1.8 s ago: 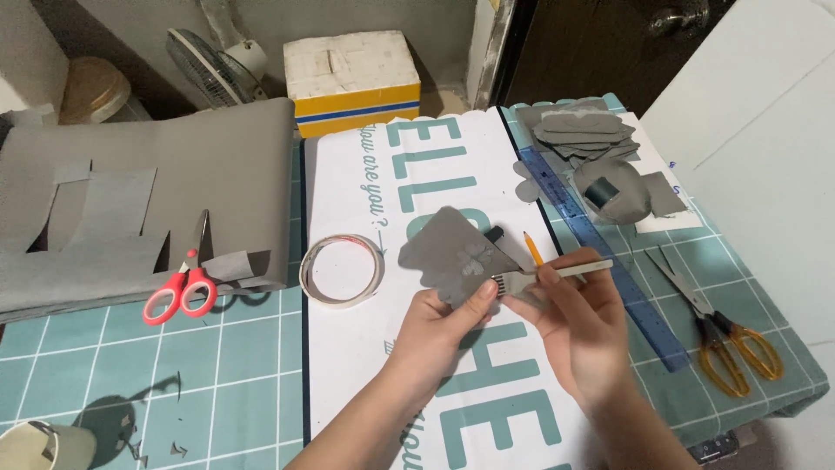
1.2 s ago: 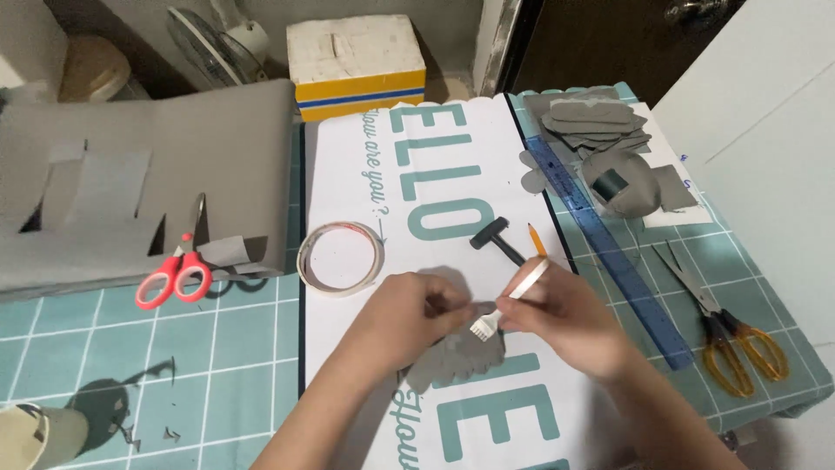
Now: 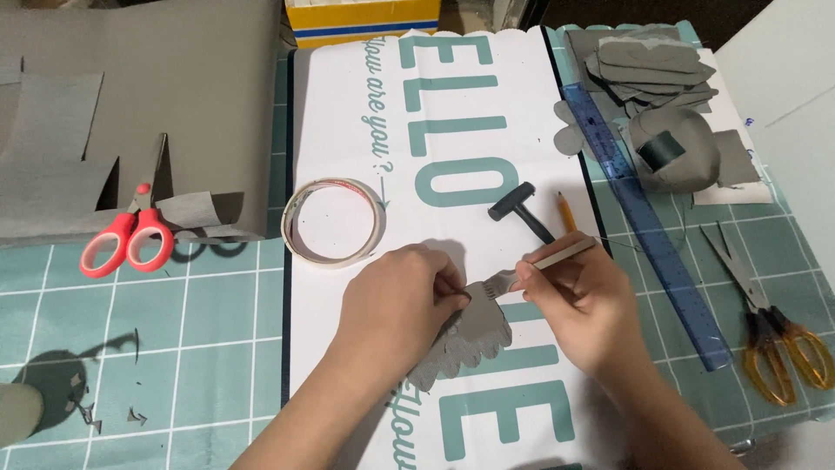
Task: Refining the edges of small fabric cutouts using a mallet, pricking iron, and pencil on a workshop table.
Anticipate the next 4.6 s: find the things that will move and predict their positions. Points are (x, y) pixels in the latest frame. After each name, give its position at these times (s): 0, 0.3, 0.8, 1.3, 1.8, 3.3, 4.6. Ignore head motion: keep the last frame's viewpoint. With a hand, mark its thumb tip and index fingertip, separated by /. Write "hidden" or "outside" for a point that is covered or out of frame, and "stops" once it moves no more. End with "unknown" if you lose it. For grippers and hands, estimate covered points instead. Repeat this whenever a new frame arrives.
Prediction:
metal pricking iron: (539, 265) (537, 265) (537, 265) (534, 260) (532, 252) (509, 268) (510, 266)
small black mallet: (538, 228) (538, 228) (538, 228) (538, 228) (538, 228) (538, 228) (667, 281)
left hand: (449, 304)/(453, 294) (449, 305)/(452, 293) (448, 303)/(452, 293) (451, 305)/(455, 297) (451, 302)/(461, 300) (469, 299)/(474, 286) (497, 293)/(494, 290)
right hand: (517, 272)/(530, 266) (516, 270)/(531, 263) (513, 271)/(527, 264) (513, 265)/(526, 260) (519, 260)/(522, 254) (491, 274)/(497, 275) (717, 348)/(699, 279)

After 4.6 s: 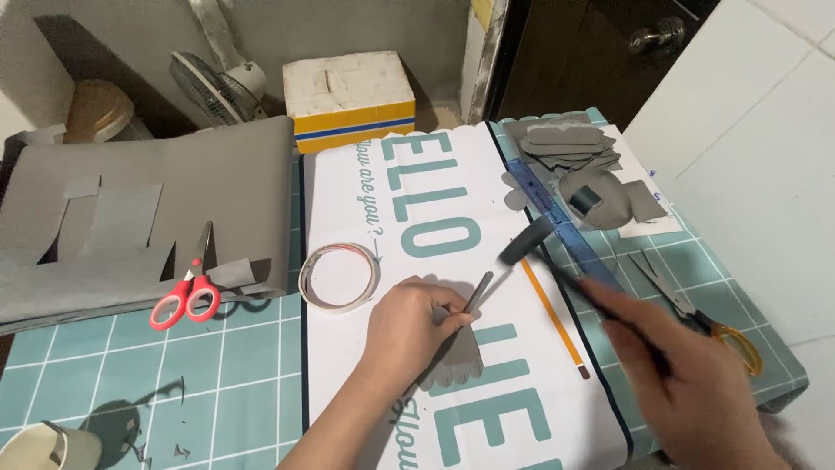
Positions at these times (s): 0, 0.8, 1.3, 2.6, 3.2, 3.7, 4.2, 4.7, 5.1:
metal pricking iron: (476, 296) (478, 295) (474, 297) (472, 294) (487, 308) (507, 322) (531, 290) (502, 292) (501, 293)
small black mallet: (581, 289) (571, 301) (562, 309) (548, 312) (491, 296) stops
left hand: (469, 319)/(467, 316) (470, 320)/(469, 315) (471, 321)/(466, 317) (470, 324)/(465, 317) (473, 330)/(475, 301) (467, 328)/(472, 318) (459, 334)/(454, 313) (438, 337)/(438, 316) (437, 336)/(439, 317)
right hand: (622, 332)/(601, 285) (614, 343)/(597, 298) (609, 350)/(591, 312) (587, 339)/(566, 300) (478, 313)/(478, 314) (493, 321)/(494, 318) (525, 286)/(530, 292) (486, 292)/(500, 288) (483, 298)/(500, 288)

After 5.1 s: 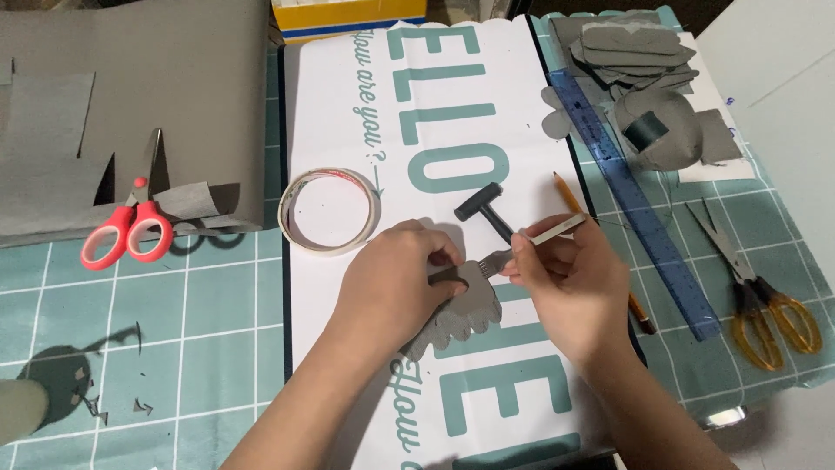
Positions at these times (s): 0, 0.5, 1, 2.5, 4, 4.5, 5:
metal pricking iron: (531, 243) (528, 244) (524, 244) (499, 254) (493, 253) stops
small black mallet: (510, 238) (510, 238) (510, 238) (587, 271) (584, 272) (584, 278) (591, 276)
left hand: (449, 291)/(452, 269) (448, 292)/(452, 270) (448, 291)/(456, 269) (506, 274)/(488, 274) stops
right hand: (509, 248)/(530, 236) (506, 248)/(528, 238) (497, 252)/(520, 243) (685, 331)/(647, 256) (651, 345)/(639, 281) (649, 347)/(631, 286) (661, 318)/(655, 302)

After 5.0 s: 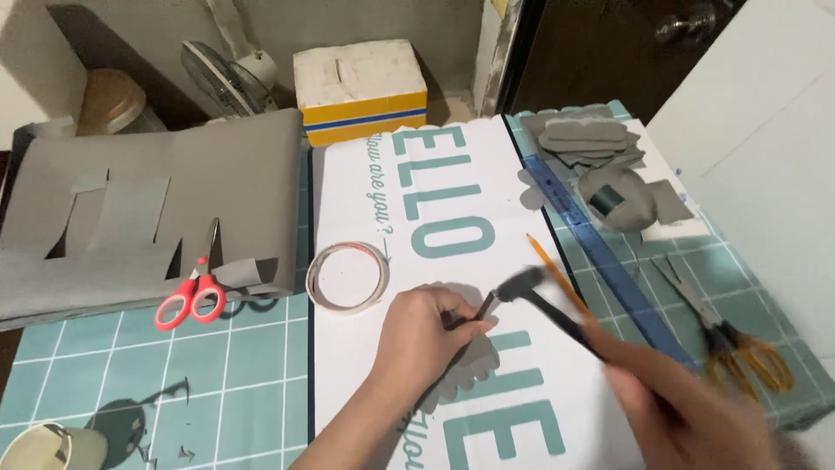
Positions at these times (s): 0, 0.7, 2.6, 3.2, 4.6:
gray scalloped fabric cutout: (465, 362) (470, 364) (467, 365) (469, 366) (466, 344)
metal pricking iron: (484, 309) (488, 314) (488, 310) (495, 320) (518, 313)
small black mallet: (574, 330) (562, 334) (573, 339) (512, 300) (512, 300)
left hand: (495, 329)/(481, 327) (497, 330)/(481, 327) (499, 330)/(480, 329) (495, 336)/(489, 327) (474, 316)/(480, 311)
right hand: (634, 364)/(626, 350) (604, 379)/(578, 332) (618, 376)/(600, 332) (499, 336)/(510, 300) (508, 313)/(506, 308)

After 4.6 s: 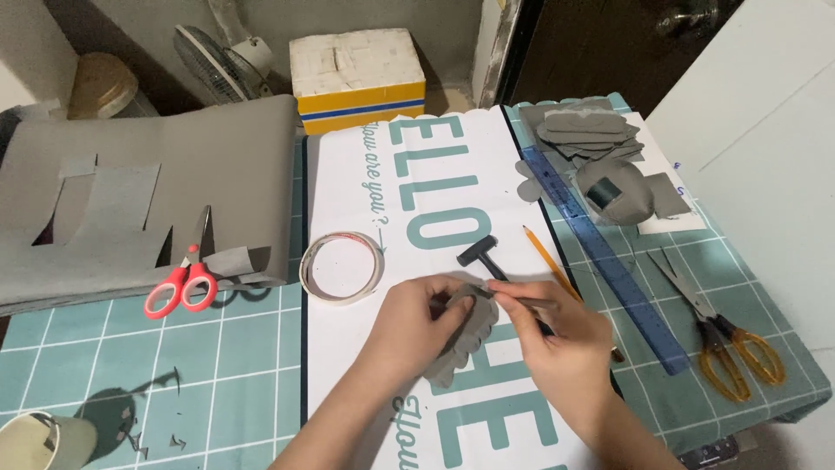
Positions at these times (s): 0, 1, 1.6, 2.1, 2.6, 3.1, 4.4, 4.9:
gray scalloped fabric cutout: (461, 329) (465, 358) (468, 362) (468, 366) (466, 358) (464, 357) (465, 324) (470, 321)
metal pricking iron: (514, 298) (482, 288) (486, 292) (487, 298) (482, 291) (484, 288) (534, 302) (540, 302)
small black mallet: (510, 287) (577, 306) (623, 284) (568, 332) (554, 310) (724, 295) (514, 282) (514, 282)
left hand: (470, 302)/(476, 296) (482, 302)/(486, 289) (485, 302)/(486, 296) (488, 298)/(486, 296) (482, 303)/(478, 301) (481, 304)/(482, 294) (470, 287)/(481, 310) (471, 289)/(486, 299)
right hand: (504, 298)/(502, 293) (605, 335)/(578, 289) (642, 359)/(610, 294) (599, 365)/(576, 328) (608, 357)/(584, 325) (661, 347)/(624, 346) (530, 304)/(532, 297) (528, 304)/(530, 304)

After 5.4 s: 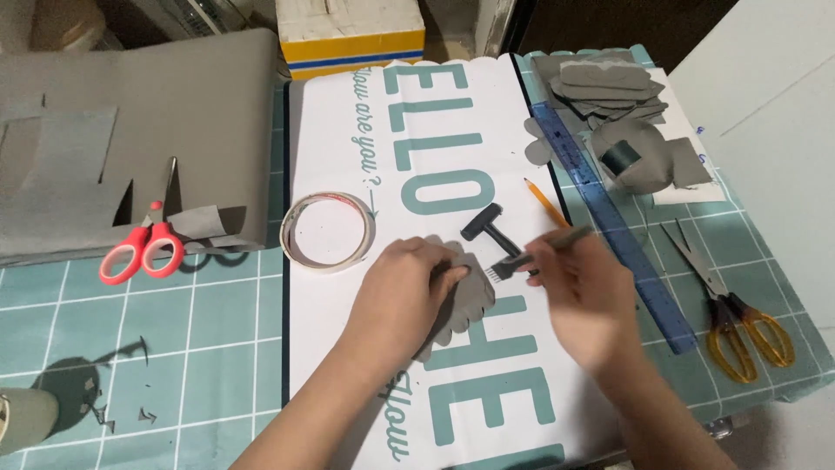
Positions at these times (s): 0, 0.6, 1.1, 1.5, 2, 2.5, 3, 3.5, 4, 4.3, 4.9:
metal pricking iron: (538, 253) (511, 243) (507, 240) (500, 239) (499, 246) (496, 245) (500, 239) (499, 236) (496, 247) (491, 241) (490, 252)
left hand: (456, 271)/(452, 259) (438, 302)/(433, 261) (438, 302)/(435, 261) (437, 301)/(436, 260) (438, 300)/(435, 261) (447, 273)/(455, 249) (452, 301)/(454, 272) (452, 299)/(453, 271) (451, 298)/(454, 270) (446, 248)/(466, 228) (494, 265)/(490, 243)
right hand: (538, 246)/(535, 252) (507, 235)/(508, 245) (498, 236)/(504, 245) (488, 239)/(500, 249) (483, 244)/(500, 258) (482, 242)/(504, 269) (493, 229)/(506, 259) (496, 232)/(505, 258) (484, 244)/(507, 276) (485, 252)/(506, 268) (476, 269)/(497, 282)

